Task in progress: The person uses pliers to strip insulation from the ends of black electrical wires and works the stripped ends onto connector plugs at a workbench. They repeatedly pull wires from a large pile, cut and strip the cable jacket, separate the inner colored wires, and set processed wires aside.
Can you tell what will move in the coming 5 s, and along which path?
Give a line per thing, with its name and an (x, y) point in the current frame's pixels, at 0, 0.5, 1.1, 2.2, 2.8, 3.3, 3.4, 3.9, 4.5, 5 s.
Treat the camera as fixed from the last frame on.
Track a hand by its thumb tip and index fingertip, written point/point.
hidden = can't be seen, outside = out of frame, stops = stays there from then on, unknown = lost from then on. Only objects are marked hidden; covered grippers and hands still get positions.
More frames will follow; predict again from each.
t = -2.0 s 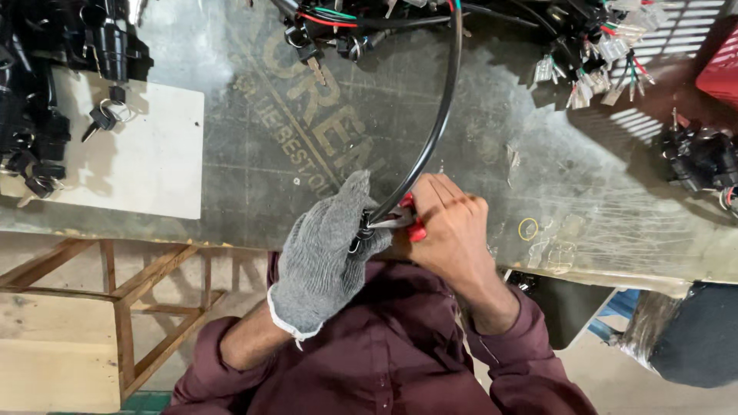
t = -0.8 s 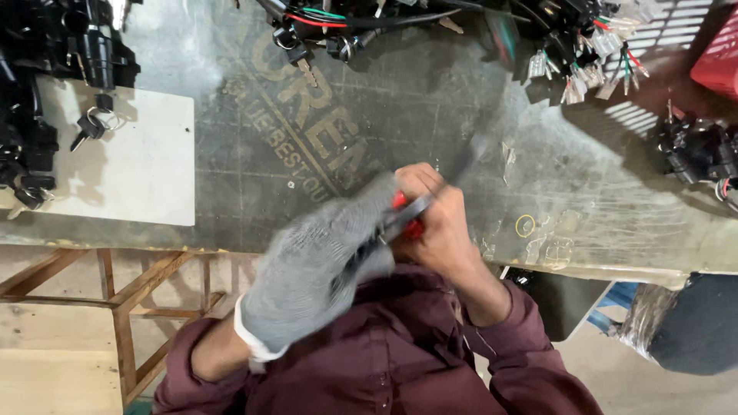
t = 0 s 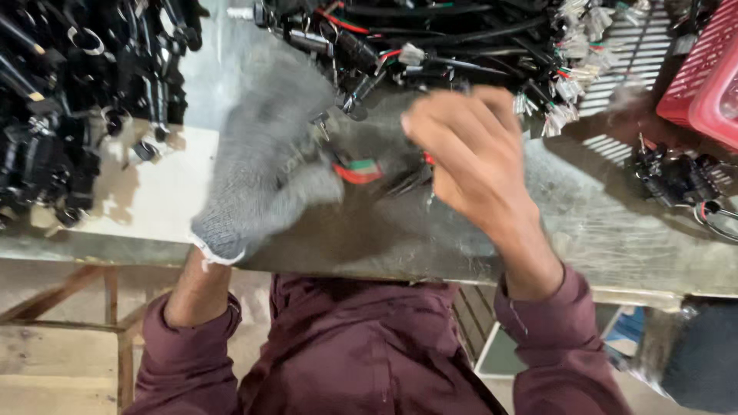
red and yellow needle-nose pliers: (424, 171) (424, 171) (424, 171) (424, 171) (424, 171) (424, 171) (424, 171) (424, 171) (424, 171) (480, 194)
ignition switch with black cable: (398, 161) (433, 194) (405, 284) (484, 275) (271, 233) (289, 204) (325, 156) (303, 185) (334, 130) (418, 150)
left hand: (352, 185)/(349, 118) (386, 290)/(393, 279) (334, 258)/(341, 235) (431, 340)/(434, 330) (363, 235)/(351, 214) (371, 244)/(366, 220) (379, 247)/(368, 212) (391, 265)/(396, 238) (358, 204)/(360, 171) (357, 235)/(381, 216)
right hand: (436, 140)/(418, 130) (437, 186)/(442, 168) (388, 319)/(391, 307) (711, 204)/(631, 245) (392, 237)/(387, 207) (390, 245)/(385, 212) (396, 240)/(385, 215) (383, 252)/(362, 229) (368, 251)/(391, 191) (455, 206)/(450, 185)

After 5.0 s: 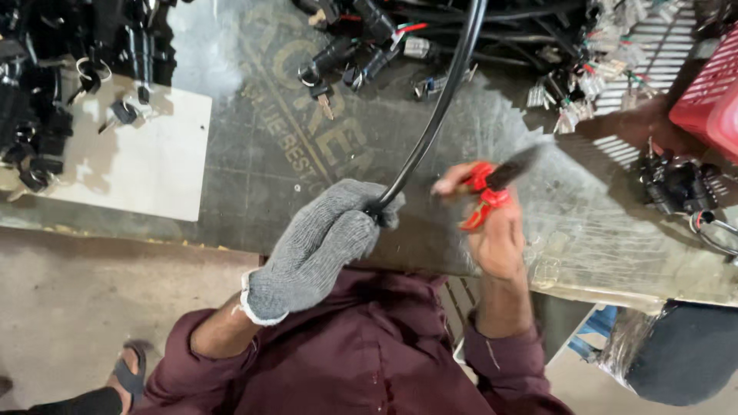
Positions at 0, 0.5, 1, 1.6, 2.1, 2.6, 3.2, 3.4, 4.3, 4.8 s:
red and yellow needle-nose pliers: (489, 188) (407, 219) (405, 228) (395, 239) (396, 199) (430, 156) stops
ignition switch with black cable: (429, 136) (441, 179) (429, 155) (434, 162) (398, 149) hidden hidden hidden hidden hidden
ignition switch with black cable: hidden hidden hidden hidden hidden (435, 14) (460, 191) (448, 215) (514, 339) (400, 144)
left hand: (359, 222)/(384, 204) (357, 258)/(363, 214) (373, 252)/(361, 199) (365, 248)/(363, 194) (344, 238)/(322, 170) (324, 119)/(311, 44) (384, 259)/(392, 237) (376, 218)/(388, 207) (474, 362)/(482, 341) (370, 220)/(395, 195)
right hand: (461, 198)/(456, 175) (368, 208)/(402, 199) (385, 235)/(408, 215) (374, 240)/(394, 221) (379, 204)/(397, 177) (456, 36)/(451, 13) (490, 182)/(451, 153) (396, 286)/(401, 265) (727, 346)/(650, 378) (433, 211)/(418, 196)

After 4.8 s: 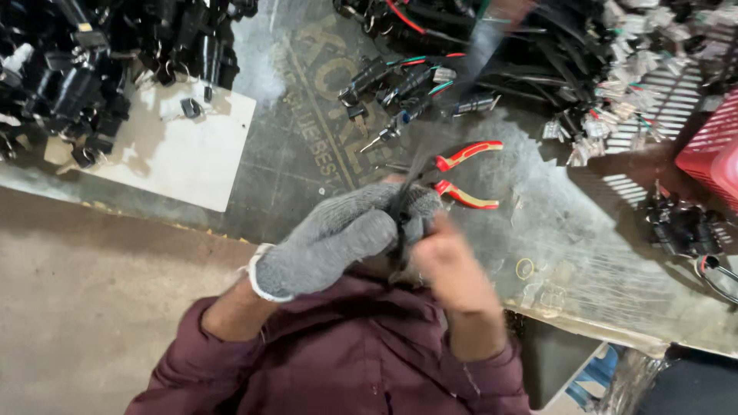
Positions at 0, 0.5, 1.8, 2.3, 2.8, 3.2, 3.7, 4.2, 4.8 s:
red and yellow needle-nose pliers: (447, 175) (447, 175) (447, 175) (449, 190) (427, 230) (423, 237) (424, 250) (420, 249) (418, 218)
ignition switch with black cable: (424, 161) (298, 212) (388, 145) (399, 132) (461, 191) (437, 191) (456, 191) (458, 187) (441, 171)
left hand: (391, 227)/(416, 207) (385, 244)/(363, 183) (403, 232)/(413, 214) (365, 210)/(382, 191) (380, 275)/(390, 222) (392, 277)/(385, 199) (379, 265)/(383, 211) (379, 269)/(385, 206) (371, 241)/(361, 184)
right hand: (448, 228)/(434, 214) (407, 236)/(411, 211) (402, 235)/(401, 210) (436, 206)/(464, 177) (401, 223)/(416, 211) (394, 236)/(406, 216) (392, 248)/(422, 232) (386, 243)/(413, 233) (405, 226)/(416, 202)

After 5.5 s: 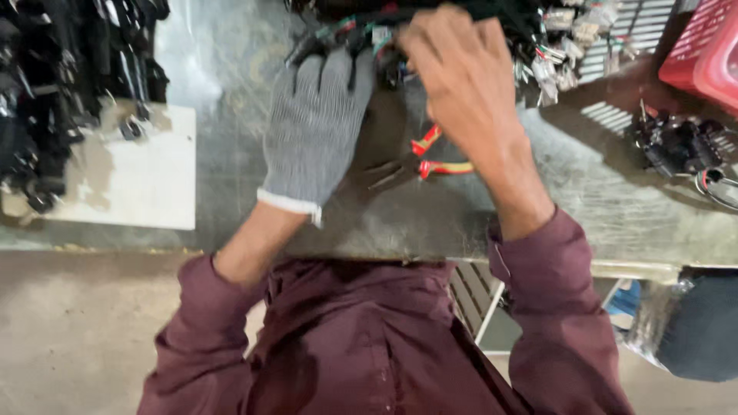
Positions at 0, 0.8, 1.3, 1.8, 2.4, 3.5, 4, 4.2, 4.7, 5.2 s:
ignition switch with black cable: (421, 25) (353, 102) (379, 161) (337, 235) (465, 251) (262, 204) (279, 149) (279, 161) (275, 248) (281, 96)
ignition switch with black cable: hidden (370, 50) (366, 69) stops
left hand: (351, 105)/(355, 56) (276, 184)/(279, 157) (331, 233)/(327, 215) (309, 215)/(309, 193) (464, 287)/(458, 229) (356, 222)/(340, 190) (363, 214)/(356, 191) (374, 220)/(371, 203) (374, 259)/(378, 237) (329, 187)/(338, 159)
right hand: (426, 67)/(412, 47) (391, 100)/(395, 63) (394, 162)/(371, 175) (364, 257)/(371, 244) (565, 249)/(488, 239) (375, 215)/(378, 175) (386, 215)/(376, 190) (382, 222)/(368, 215) (383, 258)/(345, 239) (357, 226)/(383, 153)

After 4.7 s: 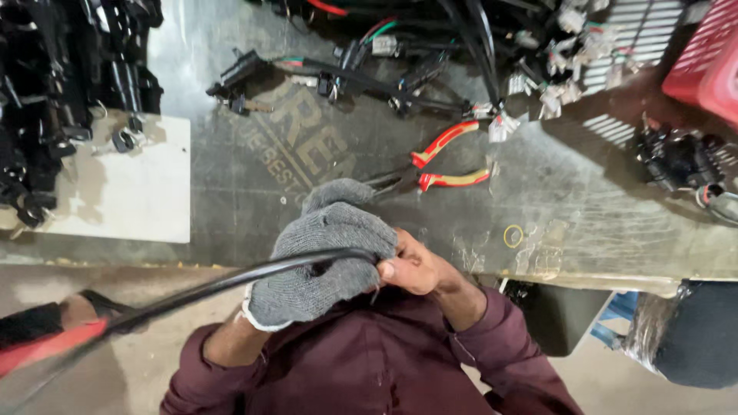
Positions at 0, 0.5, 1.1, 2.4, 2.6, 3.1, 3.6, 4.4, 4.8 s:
red and yellow needle-nose pliers: (430, 169) (430, 169) (402, 222) (382, 222) (382, 230) (390, 240) (383, 230) (411, 174) (411, 174)
ignition switch with black cable: (271, 267) (280, 111) (406, 163) (379, 150) (385, 164) (420, 166) (440, 211) hidden hidden
ignition switch with black cable: (369, 81) (369, 81) (369, 81) (369, 81) (369, 81) (369, 81) (369, 81) (363, 80) (439, 150)
left hand: (372, 277)/(377, 255) (327, 200)/(337, 171) (344, 254)/(355, 214) (363, 266)/(332, 188) (369, 261)/(340, 195) (346, 251)/(345, 207) (364, 303)/(378, 230) (267, 113)/(212, 26) (376, 252)/(382, 240)
right hand: (382, 270)/(343, 249) (356, 241)/(382, 167) (390, 222)/(387, 205) (372, 227)/(379, 201) (364, 228)/(374, 202) (371, 248)/(389, 225) (342, 240)/(377, 225) (374, 95)/(357, 59) (452, 157)/(438, 134)

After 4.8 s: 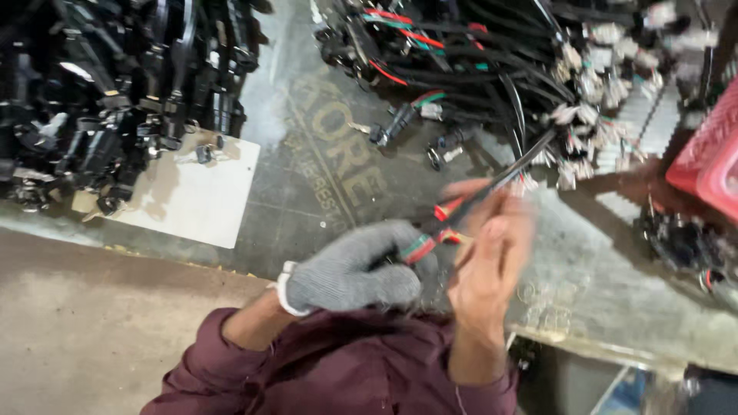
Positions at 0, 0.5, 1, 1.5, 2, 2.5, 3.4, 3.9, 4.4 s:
ignition switch with black cable: (473, 205) (466, 246) (425, 227) (521, 341) (464, 175) (290, 231) (314, 192) (343, 179) (393, 195)
left hand: (402, 288)/(407, 278) (435, 277)/(442, 245) (417, 262)/(430, 241) (482, 345)/(489, 318) (417, 264)/(426, 249) (394, 268)/(372, 216) (395, 253)/(387, 211) (410, 276)/(423, 238) (399, 270)/(405, 261)
right hand: (483, 213)/(472, 191) (485, 249)/(454, 266) (419, 256)/(416, 254) (554, 298)/(527, 245) (459, 233)/(441, 222) (410, 264)/(405, 238) (402, 257)/(401, 231) (408, 264)/(396, 251) (398, 283)/(381, 257)

